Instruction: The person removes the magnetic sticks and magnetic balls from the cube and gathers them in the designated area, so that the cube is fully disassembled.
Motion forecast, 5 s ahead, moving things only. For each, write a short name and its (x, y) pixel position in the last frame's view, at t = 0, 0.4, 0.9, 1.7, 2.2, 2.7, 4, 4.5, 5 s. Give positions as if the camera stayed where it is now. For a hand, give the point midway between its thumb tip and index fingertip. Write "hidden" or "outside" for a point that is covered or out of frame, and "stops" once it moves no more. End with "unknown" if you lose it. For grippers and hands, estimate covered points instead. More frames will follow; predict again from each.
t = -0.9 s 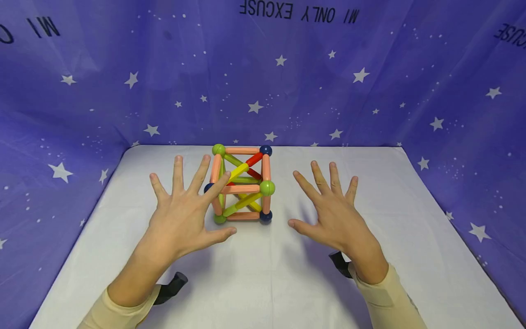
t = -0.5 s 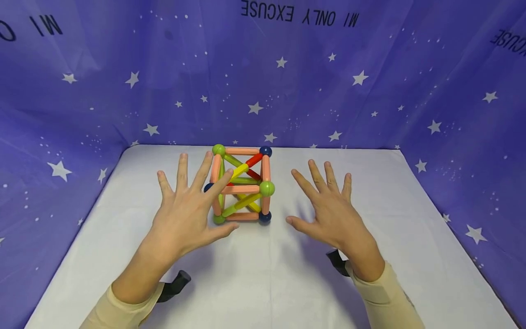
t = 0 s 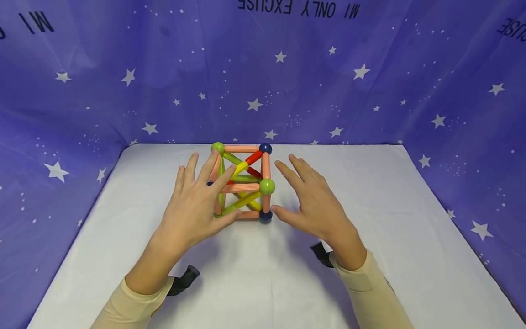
green magnetic ball: (267, 186) (266, 187) (268, 190) (271, 192) (272, 193) (272, 194) (295, 174) (298, 170) (296, 165)
left hand: (235, 190) (223, 191) stops
right hand: (273, 186) (256, 187) (259, 190) (263, 193) (265, 196) (265, 197) (287, 175) (295, 169) (294, 163)

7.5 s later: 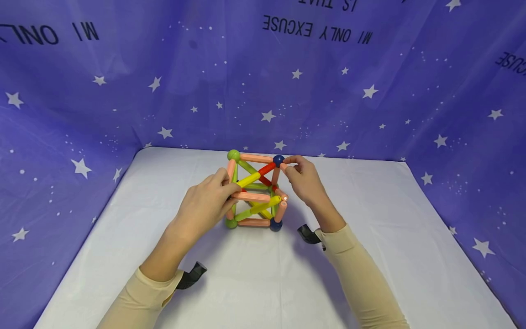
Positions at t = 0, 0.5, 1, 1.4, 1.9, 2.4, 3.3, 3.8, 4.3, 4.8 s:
long pink magnetic stick: (284, 169) (304, 177) (309, 199) stops
long pink magnetic stick: (251, 196) (251, 196) (251, 196) (251, 196) (251, 196) (249, 196) (254, 212) (307, 181) (318, 191) (313, 198)
right hand: (282, 164) (303, 171) (306, 191) (304, 190) (302, 179) (247, 198) (253, 213) (305, 182) (319, 190) (315, 195)

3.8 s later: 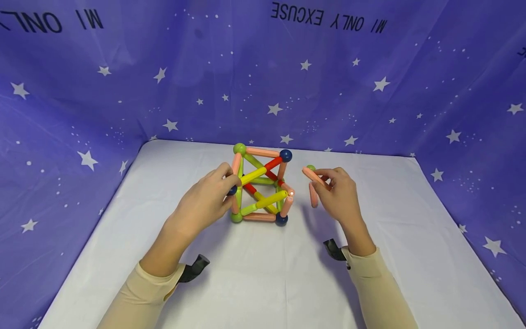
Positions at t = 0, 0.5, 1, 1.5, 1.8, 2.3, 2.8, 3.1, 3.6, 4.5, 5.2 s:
long pink magnetic stick: (315, 177) (325, 187) (320, 194) stops
long pink magnetic stick: (287, 188) (287, 188) (287, 188) (287, 188) (287, 188) (288, 188) (311, 183) (327, 189) (328, 193) hidden (327, 195)
long yellow magnetic stick: (272, 199) (272, 199) (272, 199) (272, 199) (272, 199) (272, 199) (272, 199) (272, 199) (272, 199) (272, 199) (264, 209)
right hand: (313, 177) (326, 186) (322, 191) (315, 185) (295, 181) (284, 182) (308, 176) (324, 182) (329, 188) (294, 181) (268, 214)

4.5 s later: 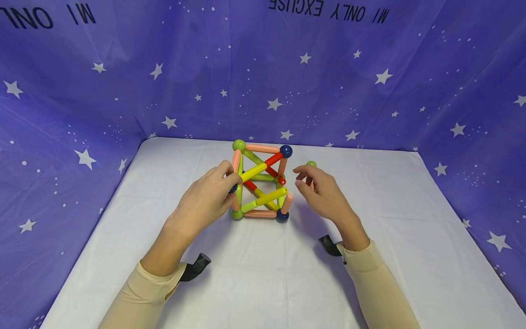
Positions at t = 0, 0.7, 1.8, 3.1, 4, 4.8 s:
long yellow magnetic stick: (272, 196) (263, 207) (333, 174) hidden (332, 190) (332, 190)
long pink magnetic stick: (287, 204) (287, 204) (287, 204) (287, 204) (298, 219) (343, 183)
right hand: (294, 178) (268, 212) (337, 178) (298, 187) (297, 222) (343, 185)

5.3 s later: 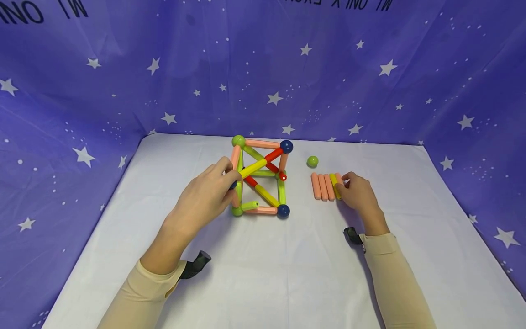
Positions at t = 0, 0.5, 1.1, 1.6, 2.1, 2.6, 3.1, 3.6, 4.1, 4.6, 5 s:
long yellow magnetic stick: (253, 167) (253, 167) (253, 167) (247, 174) (250, 185) (287, 183) (344, 177) (343, 189) (342, 189) (342, 184) (341, 190)
right hand: (341, 182) (335, 184) (281, 181) (241, 176) (247, 186) (284, 185) (341, 176) (343, 186) (343, 185) (336, 183) (263, 203)

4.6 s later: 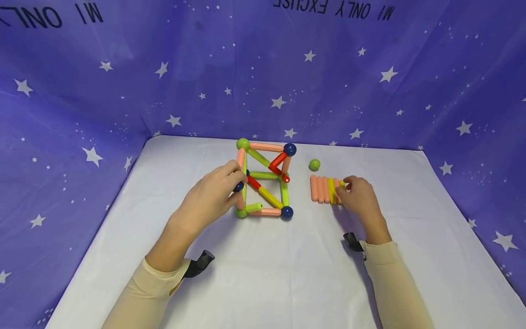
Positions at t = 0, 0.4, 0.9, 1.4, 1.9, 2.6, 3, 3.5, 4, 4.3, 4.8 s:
short green magnetic stick: (254, 207) (254, 207) (251, 228) (294, 223) (318, 213) (313, 216) stops
short red magnetic stick: (280, 175) (280, 175) (280, 175) (280, 175) (280, 175) (280, 175) (277, 172) (294, 188) (322, 202) (327, 213) (319, 216)
right hand: (338, 186) (266, 204) (252, 226) (296, 224) (320, 222) (301, 196) (287, 177) (293, 188) (324, 206) (329, 217) (323, 217)

